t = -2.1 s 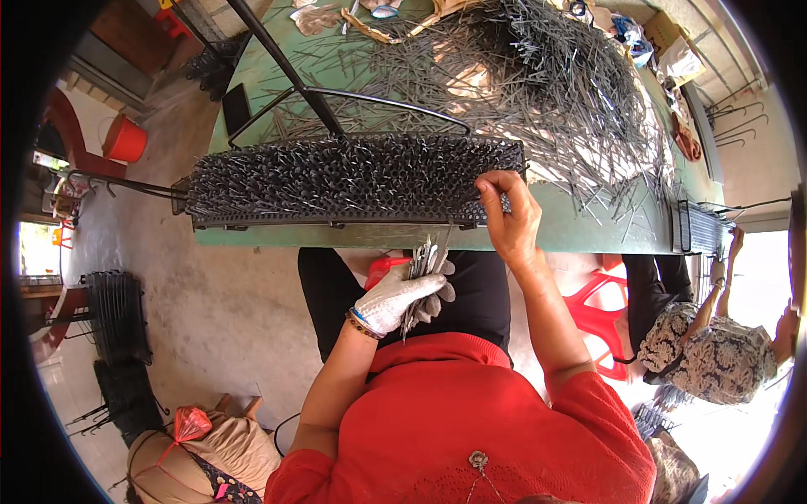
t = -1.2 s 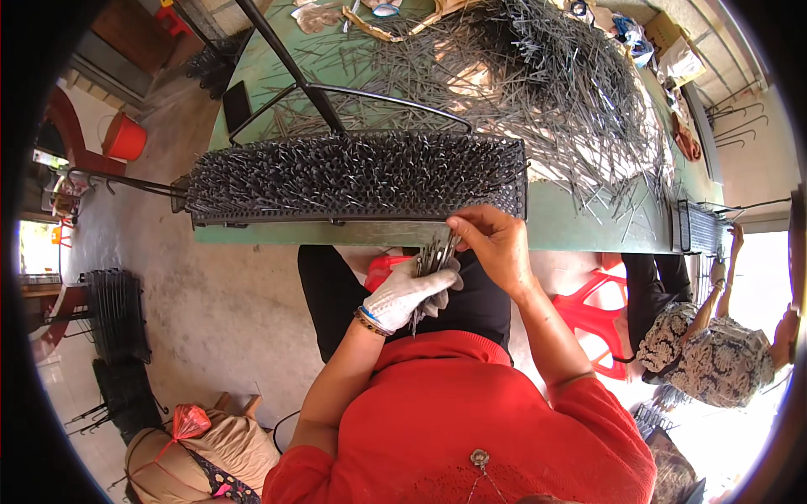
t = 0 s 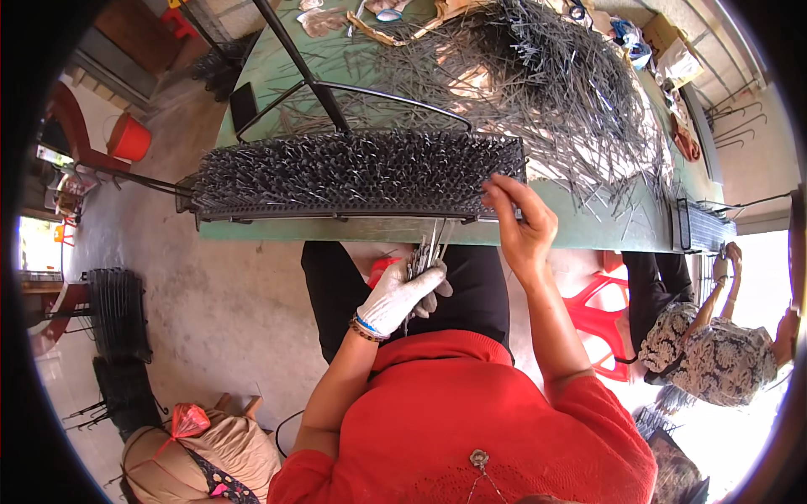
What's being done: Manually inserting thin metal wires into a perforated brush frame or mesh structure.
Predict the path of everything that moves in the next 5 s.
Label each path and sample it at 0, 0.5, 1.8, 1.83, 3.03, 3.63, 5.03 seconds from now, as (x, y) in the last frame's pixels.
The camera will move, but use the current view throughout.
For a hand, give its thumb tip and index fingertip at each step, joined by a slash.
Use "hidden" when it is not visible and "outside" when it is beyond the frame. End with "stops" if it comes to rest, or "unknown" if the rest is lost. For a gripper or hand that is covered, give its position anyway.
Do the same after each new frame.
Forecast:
bundle of thin metal wires: (422, 265) (414, 263) (428, 261) (430, 260) (427, 260) (459, 258) (465, 255)
single thin metal wire: hidden hidden hidden hidden (452, 243) (485, 238) (516, 172)
left hand: (438, 270)/(441, 268) (434, 267)/(433, 267) (449, 264)/(452, 262) (451, 263)/(454, 262) (448, 271)/(455, 259) (479, 271)/(485, 258) (479, 263)/(487, 259)
right hand: (495, 192)/(495, 179) (485, 186)/(483, 174) (473, 219)/(472, 210) (478, 217)/(477, 210) (477, 204)/(479, 188) (498, 219)/(492, 218) (531, 167)/(534, 165)

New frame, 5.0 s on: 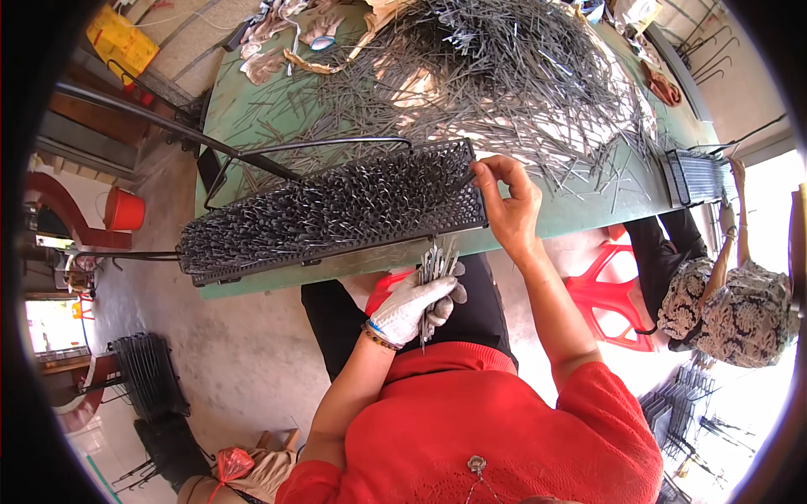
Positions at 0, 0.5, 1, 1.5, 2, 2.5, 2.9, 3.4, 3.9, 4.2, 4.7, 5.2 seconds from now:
bundle of thin metal wires: (434, 275) (433, 275) (433, 275) (435, 271) (447, 263) stops
single thin metal wire: hidden hidden hidden hidden (477, 225) (495, 177) (475, 175) (469, 173) hidden hidden hidden hidden
left hand: (448, 280)/(459, 272) (448, 280)/(458, 272) (448, 279)/(459, 272) (450, 275)/(464, 267) (464, 264)/(474, 262) (464, 268)/(472, 266) (464, 271)/(471, 267) (460, 272)/(471, 265) (461, 273)/(473, 267) (459, 270)/(473, 264) stops
right hand: (479, 169)/(483, 165) (459, 188)/(458, 177) (463, 185)/(461, 177) (467, 215)/(469, 209) (483, 203)/(480, 202) (511, 164)/(510, 162) (491, 160)/(495, 152) (482, 169)/(485, 160) (477, 172)/(479, 160) (484, 170)/(487, 155) (484, 184)/(486, 170) (466, 231)/(467, 230)

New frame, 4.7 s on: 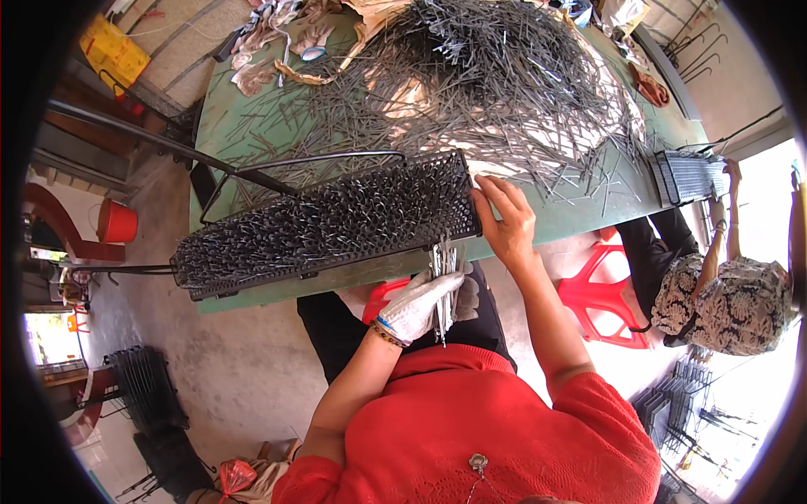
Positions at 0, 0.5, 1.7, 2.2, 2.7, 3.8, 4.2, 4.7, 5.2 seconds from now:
right hand: (477, 194)/(478, 181) (460, 240)/(461, 239) (477, 182)/(474, 171) (475, 185)/(471, 177) (464, 195)/(462, 184) (468, 210)/(471, 202) (461, 238)/(460, 239) (480, 190)/(476, 188) (453, 197)/(455, 187)

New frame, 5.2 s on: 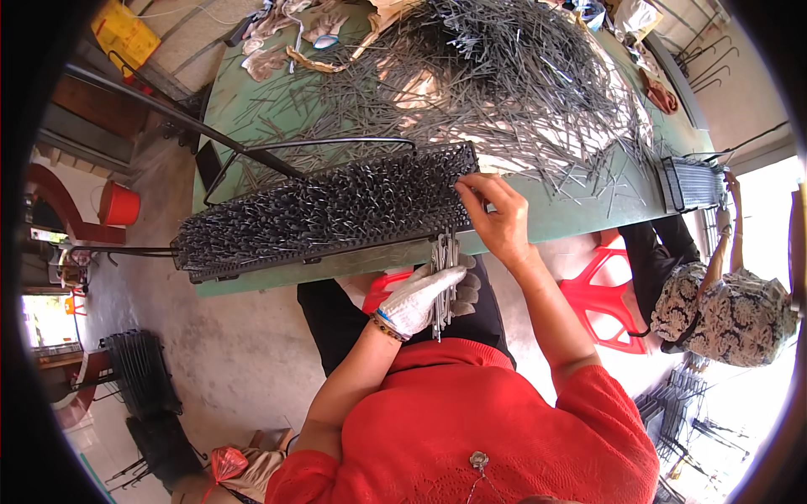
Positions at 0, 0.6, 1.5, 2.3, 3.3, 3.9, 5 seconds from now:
single thin metal wire: hidden hidden hidden (465, 236) (460, 187) (461, 190) hidden
right hand: (463, 188)/(465, 178) (458, 192)/(459, 183) (460, 226)/(461, 223) (474, 203)/(472, 205) (473, 181)/(475, 173) (475, 186)/(477, 178) (469, 198)/(467, 184)

